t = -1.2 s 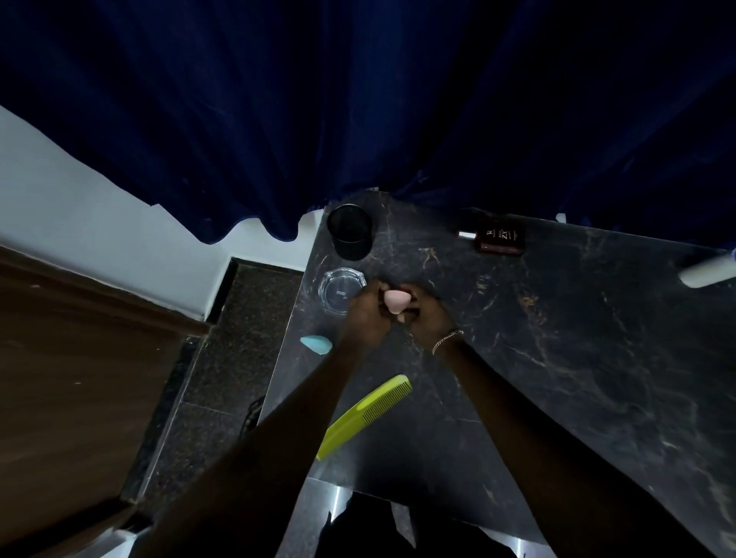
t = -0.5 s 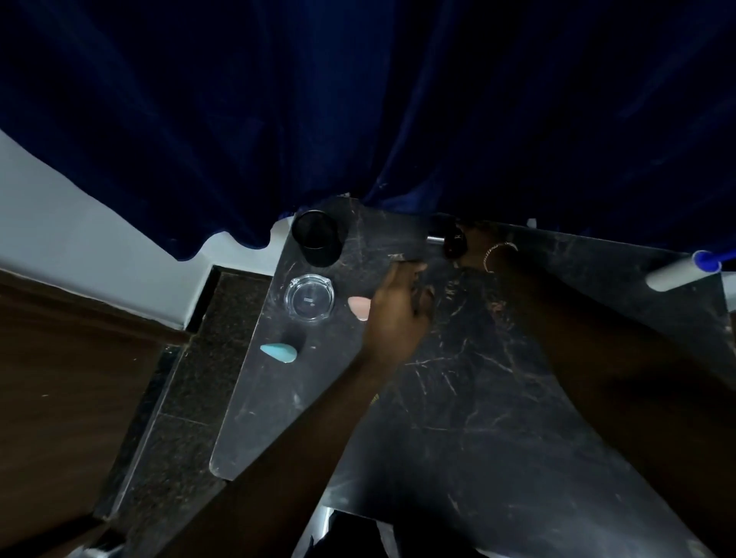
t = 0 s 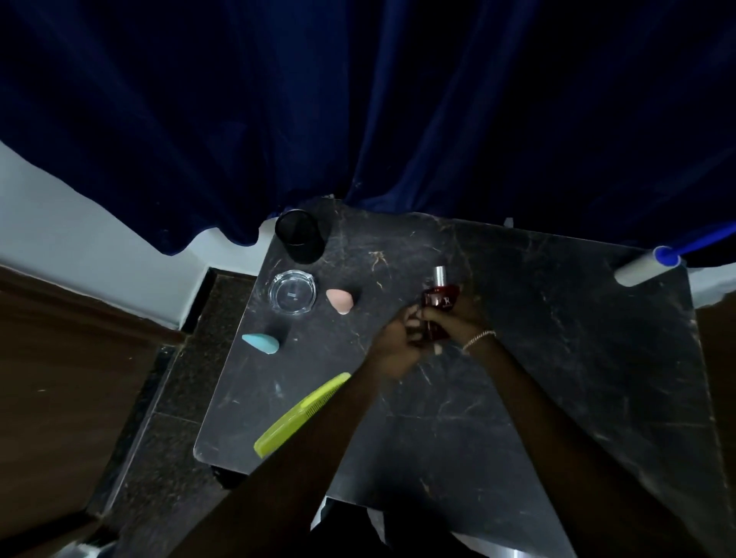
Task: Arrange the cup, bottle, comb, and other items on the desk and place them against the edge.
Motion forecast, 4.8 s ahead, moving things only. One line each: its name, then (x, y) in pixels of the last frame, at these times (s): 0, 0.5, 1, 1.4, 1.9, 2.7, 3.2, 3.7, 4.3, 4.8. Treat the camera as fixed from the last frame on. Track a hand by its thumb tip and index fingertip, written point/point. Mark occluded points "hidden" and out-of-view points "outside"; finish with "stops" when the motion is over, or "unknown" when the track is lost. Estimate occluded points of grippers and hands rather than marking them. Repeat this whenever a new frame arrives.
dark red perfume bottle: (439, 305) (446, 343) (404, 252) (371, 233) (365, 239) stops
yellow-green comb: (300, 414) (300, 414) (300, 414) (300, 414) (300, 414) (309, 404) (307, 412) (380, 377) (420, 335) (421, 295)
left hand: (424, 349)/(428, 324) (448, 354)/(437, 325) (397, 270)/(393, 253) (355, 241)/(359, 228) (350, 247)/(347, 235) (323, 402)/(312, 369) (319, 412)/(311, 398) (377, 377)/(357, 372) (422, 345)/(417, 324) (423, 321)/(420, 304)
right hand: (423, 317)/(425, 301) (441, 306)/(437, 315) (397, 260)/(398, 245) (379, 244)/(376, 229) (372, 252)/(369, 238) (355, 384)/(354, 357) (342, 399)/(340, 376) (406, 409)/(403, 397) (433, 371)/(435, 352) (435, 329)/(431, 317)

